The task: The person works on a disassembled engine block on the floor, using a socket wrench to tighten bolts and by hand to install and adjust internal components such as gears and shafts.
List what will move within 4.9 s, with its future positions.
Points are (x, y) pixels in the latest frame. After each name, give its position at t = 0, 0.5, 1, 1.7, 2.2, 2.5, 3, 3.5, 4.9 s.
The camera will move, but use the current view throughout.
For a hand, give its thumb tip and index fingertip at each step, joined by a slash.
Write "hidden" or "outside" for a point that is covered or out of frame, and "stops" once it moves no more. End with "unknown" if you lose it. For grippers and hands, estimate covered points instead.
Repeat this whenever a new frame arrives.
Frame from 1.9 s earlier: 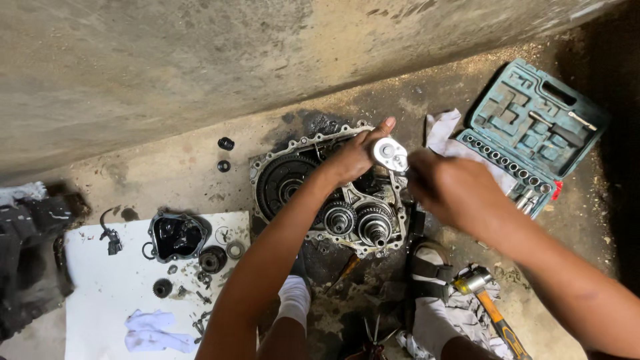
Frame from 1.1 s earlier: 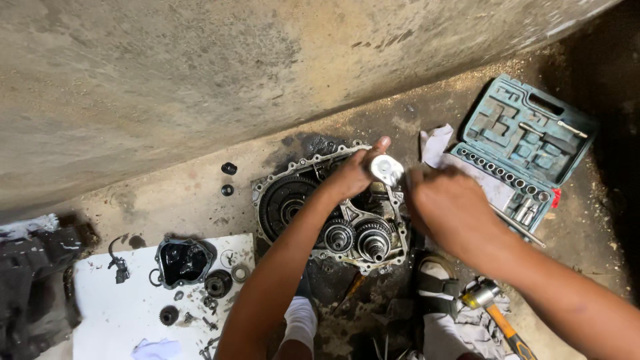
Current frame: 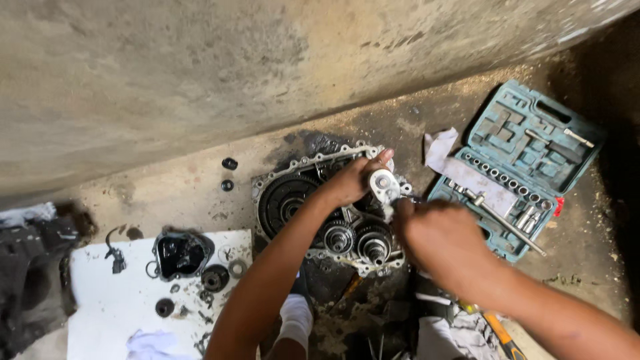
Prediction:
chrome ratchet wrench with extension bar: (387, 190) (392, 184) (393, 179) (397, 171) (392, 174) (383, 192) (381, 182) (392, 180) (598, 175)
left hand: (386, 155)/(386, 186) (389, 152)/(389, 187) (393, 148)/(394, 184) (390, 184)/(389, 173) (391, 178)/(383, 164) (384, 158)/(391, 178) (381, 151)/(397, 168) (387, 161)/(398, 178) (401, 140)/(387, 142)
right hand: (408, 227)/(415, 216) (419, 212)/(421, 206) (404, 213)/(416, 203) (417, 155)/(402, 137) (407, 163)/(397, 145) (399, 225)/(416, 211) (409, 197)/(411, 186) (415, 189)/(412, 176) (573, 166)/(578, 174)

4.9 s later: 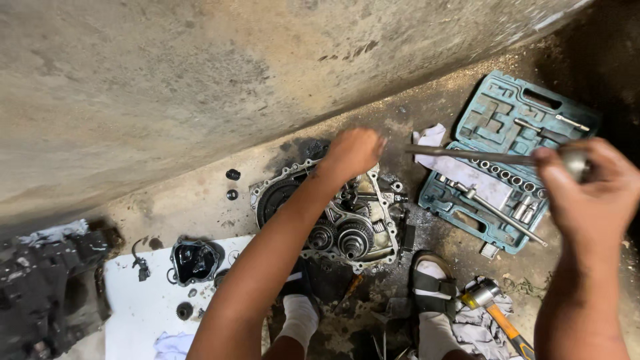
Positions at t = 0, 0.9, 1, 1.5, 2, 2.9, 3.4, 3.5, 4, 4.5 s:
chrome ratchet wrench with extension bar: (565, 163) (597, 177) (596, 177) (583, 179) (579, 181) (578, 182) (572, 182) (561, 180) outside outside
small dark bolt: hidden hidden hidden hidden hidden hidden (321, 169) (305, 185) outside (205, 357)
left hand: (387, 142)/(376, 145) (353, 181)/(344, 180) (350, 189)/(341, 174) (351, 184)/(342, 187) (354, 185)/(344, 172) (356, 180)/(346, 171) (340, 175)/(326, 177) (325, 188)/(315, 190) outside outside/(233, 351)
right hand: (540, 156)/(546, 163) (573, 166)/(594, 178) (568, 161)/(588, 173) (556, 168)/(571, 184) (551, 167)/(568, 184) (551, 174)/(571, 183) (545, 178)/(561, 181) (536, 175)/(544, 177) outside outside

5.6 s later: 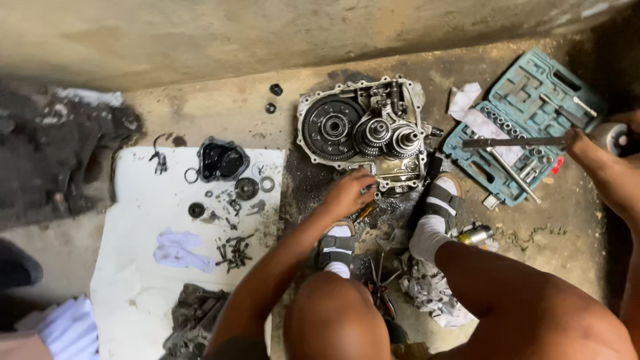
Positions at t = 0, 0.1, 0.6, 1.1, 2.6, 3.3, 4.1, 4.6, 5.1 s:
chrome ratchet wrench with extension bar: (603, 139) (593, 143) (529, 97) (428, 71) (418, 76) (400, 86) (395, 83) (392, 81) (392, 89)
small dark bolt: (366, 189) (380, 186) (380, 193) hidden hidden hidden hidden hidden hidden
left hand: (373, 188)/(372, 181) (388, 183)/(388, 174) (385, 194)/(384, 181) (343, 104)/(344, 105) (413, 82)/(415, 63) (395, 84)/(397, 65) (397, 83)/(396, 75) (389, 71)/(393, 74) (391, 75)/(392, 76)
right hand: (570, 132)/(604, 130) (561, 141)/(591, 142) (503, 102)/(516, 102) (410, 80)/(429, 61) (428, 43)/(428, 37) (410, 107)/(420, 105) (421, 78)/(423, 79) (411, 96)/(412, 91) (408, 112)/(414, 104)

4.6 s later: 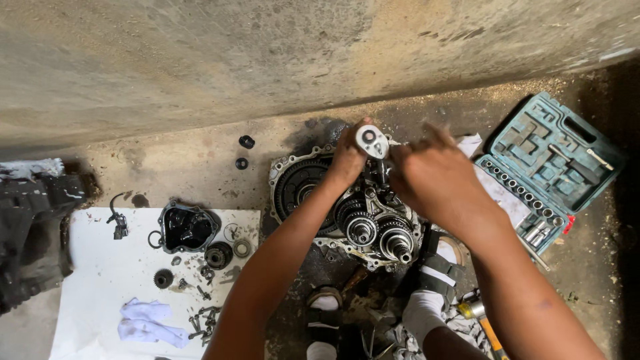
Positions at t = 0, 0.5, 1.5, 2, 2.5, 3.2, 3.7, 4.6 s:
chrome ratchet wrench with extension bar: (375, 144) (375, 152) (381, 149) (392, 157) (386, 153) (376, 148) (388, 157) (386, 153)
left hand: (372, 125)/(376, 125) (374, 129)/(375, 129) (380, 139)/(383, 149) (386, 145)/(388, 151) (382, 144)/(390, 148) (373, 137)/(383, 148) (375, 142)/(382, 156) (378, 147)/(381, 145)
right hand: (396, 176)/(398, 168) (393, 193)/(401, 182) (408, 156)/(401, 153) (416, 138)/(407, 132) (403, 134)/(400, 129) (402, 163)/(402, 153) (407, 139)/(398, 136) (405, 136)/(394, 129)

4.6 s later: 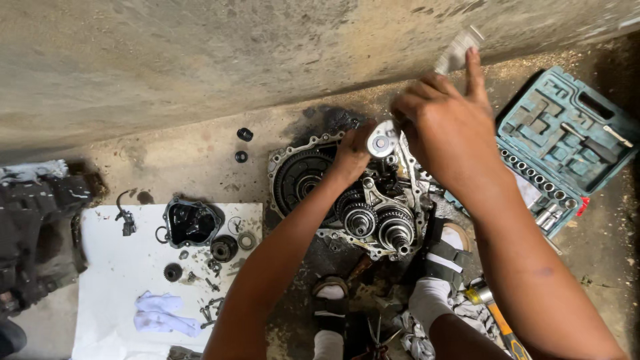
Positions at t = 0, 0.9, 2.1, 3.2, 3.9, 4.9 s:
chrome ratchet wrench with extension bar: (385, 138) (389, 140) (378, 131) outside outside (582, 298)
left hand: (379, 133)/(382, 130) (386, 136)/(394, 126) (382, 121)/(390, 123) (353, 154)/(344, 149) (350, 151)/(339, 149) (354, 151)/(339, 151)
right hand: (402, 120)/(390, 113) (407, 115)/(395, 111) (406, 145)/(400, 133) (634, 94)/(627, 103) outside/(637, 129) (560, 319)/(561, 329)

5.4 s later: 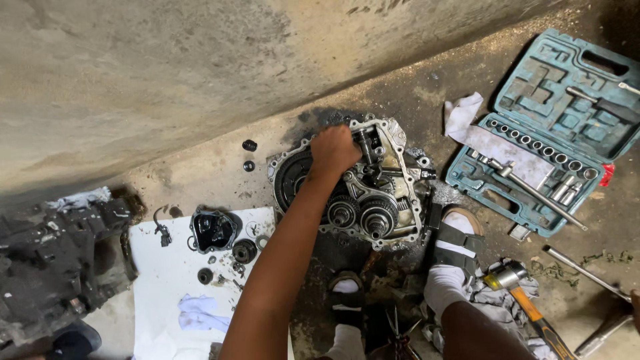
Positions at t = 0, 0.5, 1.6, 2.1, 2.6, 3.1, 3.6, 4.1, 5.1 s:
left hand: (350, 148)/(346, 144) (352, 144)/(348, 143) (354, 145)/(343, 145) (355, 149)/(343, 144) (357, 150)/(345, 151) (357, 146)/(349, 147) (356, 146)/(347, 153) (358, 144)/(347, 148) (362, 149)/(345, 146)
right hand: (617, 299)/(618, 310) (474, 232)/(477, 228) (451, 197)/(448, 198) (406, 227)/(409, 222) (397, 244)/(398, 236) (384, 241)/(397, 241) (389, 244)/(392, 238) (390, 246)/(390, 236) (401, 242)/(403, 228)

